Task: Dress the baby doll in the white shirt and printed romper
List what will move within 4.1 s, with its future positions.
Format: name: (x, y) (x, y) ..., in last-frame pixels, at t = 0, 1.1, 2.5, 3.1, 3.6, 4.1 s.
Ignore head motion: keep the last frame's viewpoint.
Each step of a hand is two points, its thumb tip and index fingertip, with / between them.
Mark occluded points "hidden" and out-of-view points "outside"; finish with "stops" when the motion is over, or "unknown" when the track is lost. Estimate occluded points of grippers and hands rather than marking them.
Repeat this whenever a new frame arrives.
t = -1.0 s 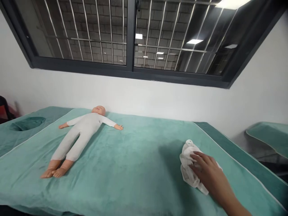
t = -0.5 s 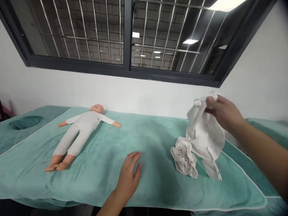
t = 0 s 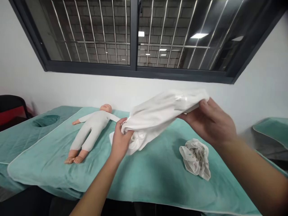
white baby shirt: (155, 117) (147, 147) (142, 149) (144, 147) stops
left hand: (134, 127)/(126, 117) (133, 127)/(140, 129) (129, 127)/(126, 126) (143, 167)/(143, 160) (119, 146)/(123, 143) (105, 136)/(106, 136)
right hand: (200, 99)/(189, 95) (156, 141)/(158, 141) (154, 130)/(157, 131) (170, 139)/(171, 138) (173, 139)/(172, 138) (174, 137)/(173, 139)

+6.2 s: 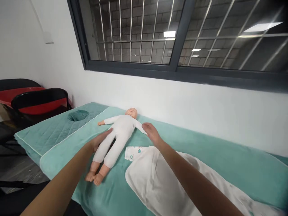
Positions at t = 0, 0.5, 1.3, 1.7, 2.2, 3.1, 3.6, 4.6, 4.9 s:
baby doll: (122, 132) (123, 131) (192, 192) (189, 197) (185, 194) (190, 201) (190, 194) (170, 170) (169, 169)
white baby shirt: (162, 180) (162, 180) (162, 180) (149, 171) (146, 173) (158, 173) (160, 179) (200, 203) (196, 198)
right hand: (142, 125)/(142, 125) (130, 115)/(131, 117) (197, 158)/(192, 149) (165, 163)/(164, 154) (156, 156)/(157, 154) (173, 155)/(170, 156) (203, 183)/(207, 194) (201, 188)/(191, 184) (219, 186)/(223, 191)

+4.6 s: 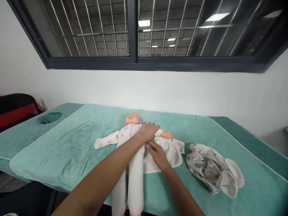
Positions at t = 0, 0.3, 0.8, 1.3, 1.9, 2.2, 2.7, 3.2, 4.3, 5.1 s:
baby doll: (131, 139) (128, 138) (129, 139) (130, 152) (135, 143) (140, 136) (141, 129) stops
white baby shirt: (152, 155) (152, 155) (153, 150) (117, 150) (125, 138) (132, 130) (127, 138) stops
printed romper pants: (213, 168) (213, 168) (213, 168) (213, 168) (213, 168) (213, 168) (225, 175) (139, 170) outside (126, 198)
left hand: (152, 133)/(157, 130) (147, 129)/(152, 127) (152, 137)/(155, 130) (127, 129)/(130, 126) (128, 133)/(129, 130) (131, 130)/(133, 129) (124, 150)/(125, 146) (146, 162)/(144, 152) (126, 133)/(126, 137) (138, 180)/(143, 171)
right hand: (150, 144)/(147, 144) (167, 142)/(169, 144) (168, 127)/(169, 131) (141, 159)/(139, 160) (146, 138)/(146, 137) (146, 145)/(152, 130) (204, 170)/(203, 170) (167, 143)/(158, 126) (141, 150)/(136, 154) (161, 130)/(145, 134)

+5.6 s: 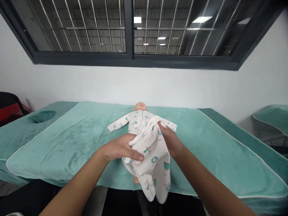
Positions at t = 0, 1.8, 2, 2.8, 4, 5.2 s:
printed romper pants: (151, 156) (151, 156) (151, 150) (154, 153) (152, 154) (148, 144)
left hand: (144, 155)/(148, 147) (149, 130)/(146, 131) (149, 128)/(147, 126) (146, 138)/(149, 133) (150, 126)/(149, 127) (147, 119)/(146, 119)

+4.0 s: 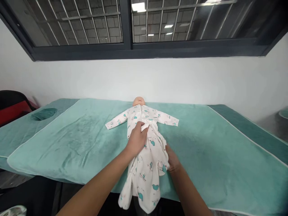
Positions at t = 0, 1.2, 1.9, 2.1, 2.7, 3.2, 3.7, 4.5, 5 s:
printed romper pants: (146, 163) (144, 150) (144, 146) (144, 146) (142, 146) (141, 150) (144, 146) (148, 157) (150, 168)
left hand: (147, 127)/(147, 127) (145, 118)/(145, 117) (139, 117)/(136, 119) (140, 120)/(138, 121) (135, 125)/(136, 124) (132, 122)/(132, 125) (137, 131)/(140, 126) (137, 138)/(138, 138) unknown
right hand: (162, 144)/(155, 137) (161, 122)/(160, 125) (157, 116)/(156, 116) (154, 119)/(151, 115) (142, 119)/(141, 119) (138, 137)/(133, 132) (144, 121)/(140, 119) (142, 138)/(139, 138) (146, 152)/(142, 151)

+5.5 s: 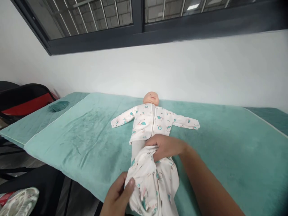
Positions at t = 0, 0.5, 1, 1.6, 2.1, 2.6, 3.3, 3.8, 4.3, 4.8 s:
baby doll: (151, 127) (151, 127) (151, 127) (151, 127) (151, 127) (151, 127) (151, 127) (144, 111) (144, 113) (145, 114)
white baby shirt: (152, 121) (152, 121) (152, 116) (168, 121) (172, 116) stops
printed romper pants: (153, 180) (148, 166) (149, 166) (149, 166) (148, 171) (149, 165) (147, 152) (147, 145) (146, 148) (146, 149)
right hand: (152, 161)/(151, 158) (154, 142)/(147, 137) (158, 122)/(161, 124) (188, 120)/(187, 119) (156, 149)/(158, 143) (157, 144)/(160, 141) (160, 117)/(160, 119) (160, 115)/(165, 122) (161, 125)/(161, 124) (159, 123)/(164, 120)

